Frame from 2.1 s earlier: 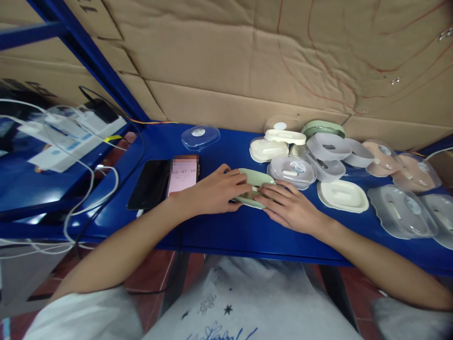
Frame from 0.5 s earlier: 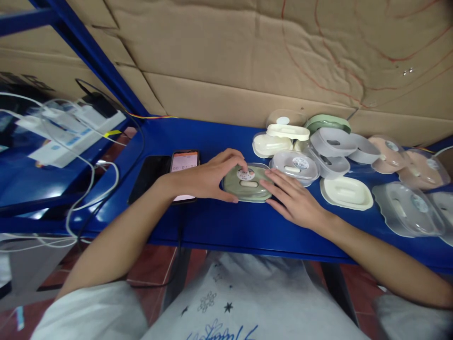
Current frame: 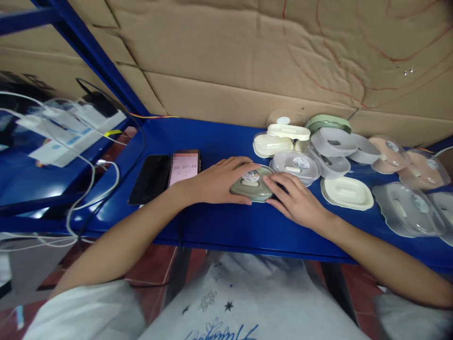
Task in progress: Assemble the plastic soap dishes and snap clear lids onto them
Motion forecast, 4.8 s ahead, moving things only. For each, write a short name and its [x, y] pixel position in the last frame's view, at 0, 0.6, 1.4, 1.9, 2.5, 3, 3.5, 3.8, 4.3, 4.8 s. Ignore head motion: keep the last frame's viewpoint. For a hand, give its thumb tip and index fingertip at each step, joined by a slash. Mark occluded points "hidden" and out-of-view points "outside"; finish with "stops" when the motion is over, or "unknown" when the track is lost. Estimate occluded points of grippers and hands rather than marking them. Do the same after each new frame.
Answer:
green soap dish: [252, 186] [237, 160] [215, 138] [184, 129] stops
clear plastic lid: [252, 180] [236, 154] [215, 133] [184, 123] stops
grey soap dish with clear lid: [294, 167] [292, 168] [248, 158] [224, 134] stops
cream soap dish base: [273, 146] [273, 146] [273, 146] [273, 146] [273, 146] [274, 168] [284, 184] [273, 182] [268, 182] [266, 189]
clear plastic lid: [273, 144] [273, 144] [273, 144] [272, 139] [269, 170] [254, 191] [244, 165] [267, 173] [268, 175] [245, 158]
left hand: [250, 203]/[262, 167] [234, 173]/[239, 147] [240, 168]/[245, 149] [218, 143]/[219, 126] [248, 184]/[260, 168] [239, 200]/[245, 187] [236, 178]/[237, 164] [251, 187]/[252, 169] [253, 182]/[256, 164] [252, 195]/[258, 188]
right hand: [269, 200]/[260, 177] [285, 183]/[285, 166] [283, 181]/[273, 160] [278, 158]/[275, 142] [281, 159]/[277, 149] [289, 175]/[279, 176] [294, 196]/[284, 200] [286, 190]/[275, 183] [282, 198]/[277, 160] [301, 165]/[298, 153]

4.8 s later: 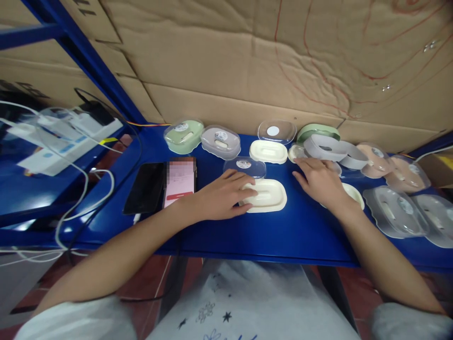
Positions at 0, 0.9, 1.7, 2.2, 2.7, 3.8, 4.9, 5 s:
clear plastic lid: [245, 168] [245, 168] [245, 168] [237, 168] [263, 180] [261, 188] [261, 185] [260, 184]
grey slotted soap tray: [323, 165] [272, 185] [258, 196] [260, 197] [261, 192] [261, 193] [260, 190] [260, 189]
left hand: [249, 201]/[255, 194] [244, 209]/[258, 177] [242, 217]/[248, 194] [234, 183]/[239, 165] [254, 198]/[260, 178] [253, 210]/[266, 181] [255, 205]/[265, 180] [255, 204]/[265, 178]
right hand: [295, 171]/[292, 160] [286, 202]/[278, 195] [268, 214]/[259, 211] [275, 214]/[260, 209] [272, 211]/[280, 176] [274, 207]/[272, 185] [274, 200]/[266, 180] [275, 200]/[266, 180]

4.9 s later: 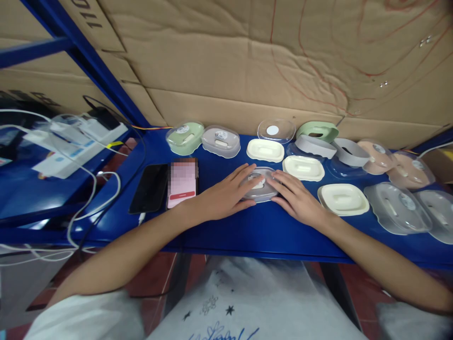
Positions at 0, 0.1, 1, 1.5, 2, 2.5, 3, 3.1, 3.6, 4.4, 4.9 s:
clear plastic lid: [259, 182] [259, 182] [256, 181] [258, 180] [259, 179] [263, 184] [263, 183] [262, 183] [261, 184] [221, 160] [221, 160]
cream soap dish base: [304, 168] [304, 168] [304, 168] [304, 168] [304, 168] [304, 168] [304, 168] [304, 168] [304, 168] [268, 184] [264, 193]
grey slotted soap tray: [259, 188] [258, 187] [256, 187] [258, 186] [260, 185] [263, 189] [264, 189] [263, 189] [261, 191] [222, 166] [222, 166]
left hand: [255, 203]/[265, 178] [255, 203]/[264, 176] [245, 204]/[255, 168] [248, 204]/[254, 167] [251, 201]/[266, 178] [256, 205]/[270, 185] [256, 206]/[263, 170] [256, 207]/[263, 170] [255, 206]/[260, 171] [245, 195]/[263, 184] [249, 206]/[265, 195]
right hand: [274, 198]/[265, 179] [274, 198]/[266, 178] [272, 199]/[262, 182] [274, 197]/[266, 177] [275, 198]/[272, 172] [273, 205]/[268, 178] [274, 201]/[270, 173] [275, 200]/[269, 174] [271, 206]/[266, 180] [299, 172]/[295, 157] [317, 159]/[313, 154]

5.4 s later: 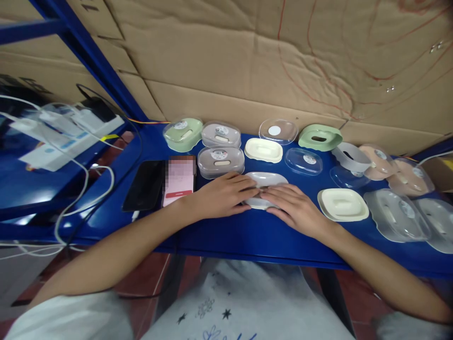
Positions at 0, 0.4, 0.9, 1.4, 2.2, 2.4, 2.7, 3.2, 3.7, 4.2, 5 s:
cream soap dish base: [263, 150] [263, 150] [263, 150] [263, 150] [263, 150] [263, 150] [263, 150] [263, 150] [271, 190] [266, 190] [260, 185]
grey slotted soap tray: [266, 189] [265, 191] [265, 192] [263, 194] [261, 196] [264, 192] [223, 132] [201, 127] [197, 126] stops
green slotted soap tray: [320, 137] [320, 137] [320, 137] [320, 137] [320, 137] [320, 137] [320, 137] [320, 137] [320, 137] [307, 152] [275, 172]
clear plastic lid: [304, 161] [303, 160] [297, 168] [264, 188] [262, 190] [264, 186] [223, 125] [201, 120] [198, 119] stops
left hand: [249, 206]/[260, 193] [249, 206]/[258, 197] [250, 206]/[262, 172] [253, 209]/[262, 168] [254, 212]/[265, 175] [255, 206]/[265, 171] [223, 151]/[213, 115] [212, 141]/[199, 108] [251, 202]/[258, 193] [250, 207]/[250, 195] [251, 201]/[258, 167]
right hand: [270, 209]/[259, 197] [292, 178]/[291, 160] [294, 179]/[295, 162] [270, 208]/[264, 184] [268, 211]/[265, 185] [272, 210]/[276, 179] [282, 194]/[290, 162] [277, 176]/[273, 159] [308, 149]/[302, 138] [303, 167]/[301, 157] [284, 180]/[274, 175]

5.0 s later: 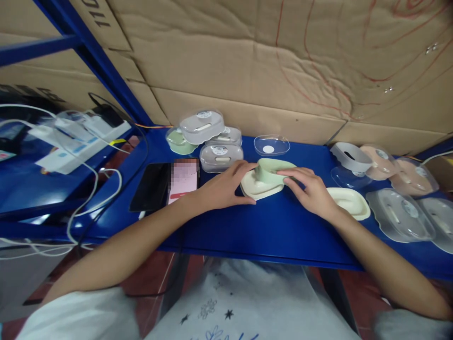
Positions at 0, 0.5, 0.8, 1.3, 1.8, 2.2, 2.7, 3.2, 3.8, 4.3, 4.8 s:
cream soap dish base: [347, 203] [347, 203] [347, 203] [347, 203] [347, 203] [347, 203] [347, 203] [347, 203] [347, 203] [346, 201] [273, 191]
green slotted soap tray: [275, 172] [264, 181] [263, 184] [263, 186] [264, 190] [263, 182] [261, 185] [262, 184] [267, 157] [264, 149] [264, 149]
clear plastic lid: [272, 145] [272, 145] [272, 145] [283, 155] [296, 169] [291, 161] [262, 179] [262, 178] [268, 152] [264, 143] [264, 143]
left hand: [253, 202]/[259, 168] [252, 201]/[257, 176] [251, 202]/[259, 181] [245, 203]/[258, 183] [251, 207]/[259, 186] [250, 197]/[257, 169] [253, 199]/[255, 162] [252, 198]/[257, 167] [250, 190]/[258, 166] [249, 195]/[257, 183] [255, 216]/[264, 200]
right hand: [285, 180]/[275, 176] [268, 198]/[255, 189] [272, 193]/[258, 186] [284, 168]/[279, 164] [308, 155]/[302, 150] [291, 169]/[291, 155] [271, 191]/[263, 177] [267, 198]/[259, 183] [270, 167]/[264, 152] [329, 203]/[328, 188] [324, 156]/[332, 144]

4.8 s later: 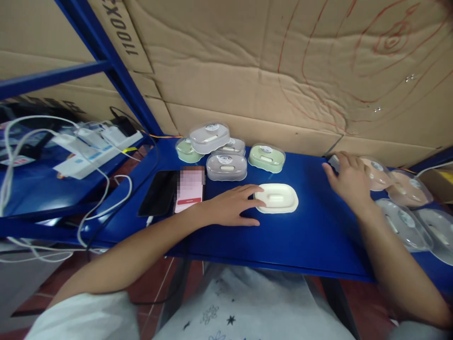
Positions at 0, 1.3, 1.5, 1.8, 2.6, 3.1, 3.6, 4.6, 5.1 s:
grey slotted soap tray: [341, 165] [267, 191] [267, 191] [266, 193] [268, 195] [269, 197] [269, 195] [268, 175] [268, 175]
clear plastic lid: [347, 186] [347, 186] [347, 186] [347, 186] [300, 181] [270, 191] [270, 191] [269, 170] [269, 169]
left hand: [258, 223]/[266, 208] [251, 203]/[256, 192] [251, 203]/[253, 196] [251, 203]/[253, 198] [252, 204]/[254, 199] [256, 208]/[267, 178] [255, 207]/[263, 183] [252, 203]/[263, 185] [252, 201]/[264, 184]
right hand: [323, 167]/[329, 156] [276, 208]/[266, 200] [272, 211]/[265, 202] [287, 195]/[280, 188] [301, 191]/[299, 176] [282, 200]/[277, 183] [273, 210]/[265, 192] [311, 177]/[307, 161] [340, 175]/[358, 165]

